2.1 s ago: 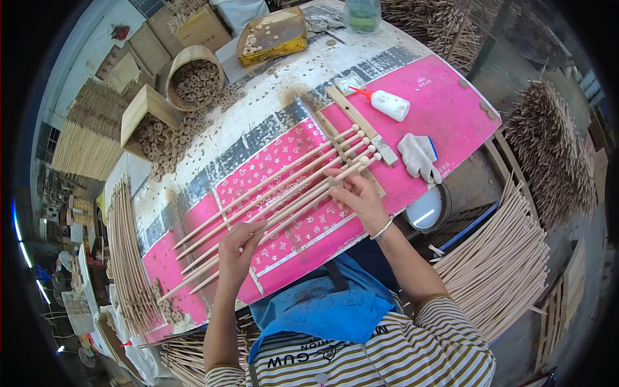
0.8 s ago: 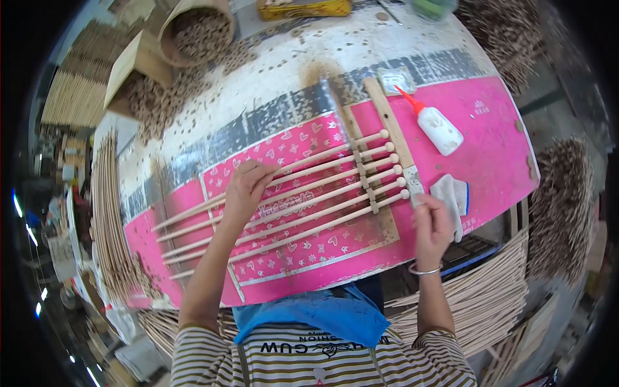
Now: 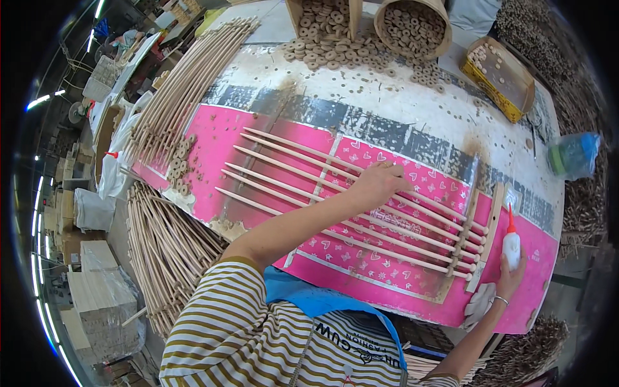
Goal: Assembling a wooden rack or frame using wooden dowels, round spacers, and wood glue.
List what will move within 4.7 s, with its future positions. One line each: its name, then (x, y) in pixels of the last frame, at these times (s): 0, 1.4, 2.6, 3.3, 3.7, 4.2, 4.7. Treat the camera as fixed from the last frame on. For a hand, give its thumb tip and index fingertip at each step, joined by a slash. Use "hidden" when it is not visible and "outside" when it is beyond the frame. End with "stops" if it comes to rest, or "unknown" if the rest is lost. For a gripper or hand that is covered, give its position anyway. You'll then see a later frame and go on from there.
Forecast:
white glue bottle with red nozzle: (512, 248) (288, 127) (285, 136) (276, 147) (265, 160) (259, 165) (258, 167)
left hand: (395, 189)/(410, 189) (387, 188)/(393, 177) (391, 188)/(396, 173) (392, 186)/(394, 170) (393, 188)/(395, 169) (407, 186)/(407, 161) (413, 190)/(410, 161)
right hand: (506, 256)/(521, 248) (303, 139)/(297, 115) (306, 148)/(300, 125) (301, 159)/(294, 136) (291, 173)/(283, 150) (288, 180)/(280, 156) (288, 182)/(282, 159)

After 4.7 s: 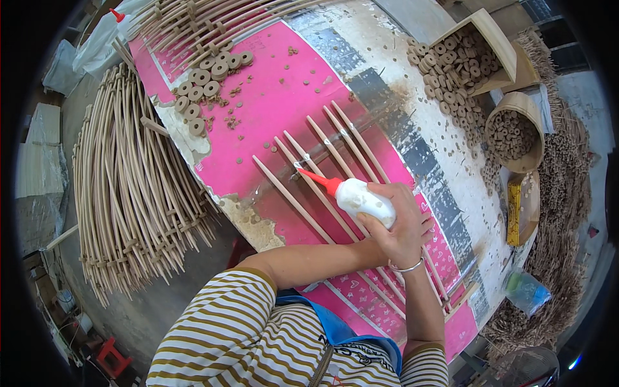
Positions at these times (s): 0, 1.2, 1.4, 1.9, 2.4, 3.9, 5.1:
white glue bottle with red nozzle: (365, 202) (474, 330) (462, 333) (458, 327) (453, 319) (456, 328) (456, 328)
wooden dowel with knob end: (396, 193) (396, 193) (396, 193) (396, 193) (396, 193) (390, 214) (403, 206)
round brown spacer ring: hidden hidden hidden hidden hidden (321, 69) (329, 91)
left hand: (423, 254)/(436, 232) (402, 243)/(422, 226) (404, 242)/(423, 225) (401, 238)/(422, 221) (401, 240)/(421, 224) (320, 73)/(324, 66) (326, 77)/(333, 86)
right hand: (362, 217)/(373, 190) (463, 326)/(473, 323) (456, 327)/(465, 330) (449, 319)/(464, 324) (443, 316)/(456, 318) (433, 268)/(435, 266) (442, 262)/(444, 260)

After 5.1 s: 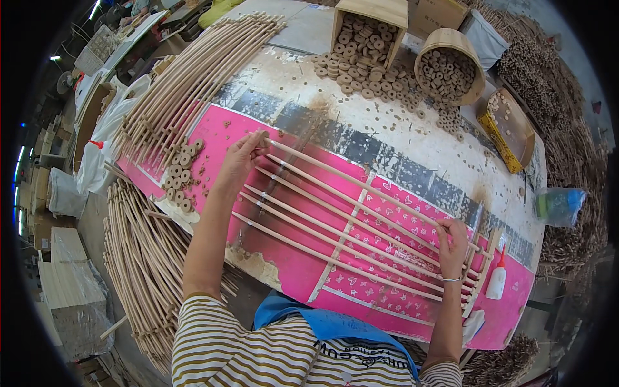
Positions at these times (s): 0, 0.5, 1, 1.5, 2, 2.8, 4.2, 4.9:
round brown spacer ring: (263, 139) (287, 140) (288, 140) (307, 147) (298, 151) (302, 152) (301, 153) (306, 145)
left hand: (254, 132)/(266, 134) (278, 134)/(286, 137) (267, 133)/(274, 134) (278, 144)/(282, 123) (286, 156)/(291, 143) (287, 158)/(291, 144) (287, 157)/(292, 145) (306, 137)/(310, 114)
right hand: (439, 228)/(440, 224) (436, 224)/(441, 223) (420, 220)/(423, 219) (426, 228)/(430, 225) (426, 224)/(429, 222) stops

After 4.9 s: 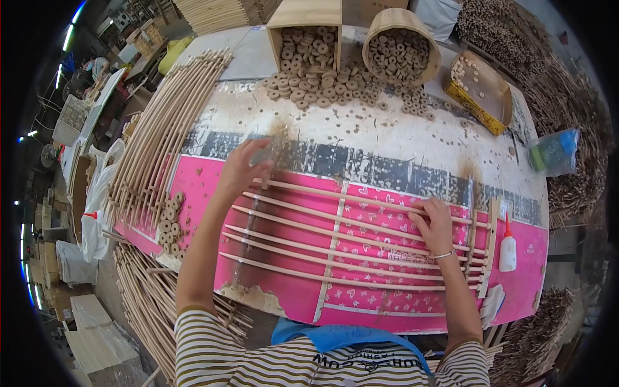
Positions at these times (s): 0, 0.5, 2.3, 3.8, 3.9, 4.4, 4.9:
wooden dowel with knob end: (371, 202) (369, 202) (366, 180) stops
wooden dowel with knob end: (360, 224) (360, 224) (354, 209) (362, 205) (362, 204) (363, 201) (363, 189)
round brown spacer ring: hidden hidden (237, 192) (258, 188) (259, 187) (261, 184) (263, 177)
left hand: (270, 164)/(268, 141) (306, 98)/(304, 96) (235, 189)/(229, 173) (255, 196)/(257, 176) (257, 195)/(258, 175) (260, 191)/(260, 173) (184, 199)/(177, 187)
right hand: (411, 216)/(417, 208) (416, 222)/(419, 210) (402, 227)/(405, 222) (400, 221)/(405, 215) (399, 219)/(404, 213) (402, 212)/(407, 207) (386, 246)/(388, 240)

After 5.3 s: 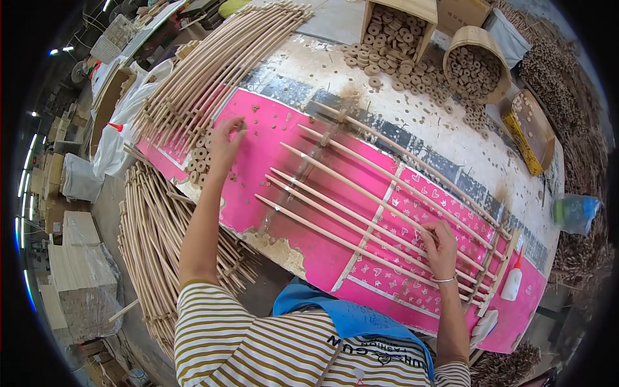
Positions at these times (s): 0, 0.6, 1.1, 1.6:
wooden dowel with knob end: (387, 206) (392, 208) (395, 202) (408, 208)
round brown spacer ring: (240, 128) (283, 141) (304, 150) (305, 147)
left hand: (245, 132)/(242, 119) (277, 139)/(285, 134) (303, 149)/(287, 121) (306, 144)/(299, 119)
right hand: (424, 233)/(426, 229) (427, 234)/(430, 229) (432, 226)/(436, 224) (428, 217)/(431, 220)

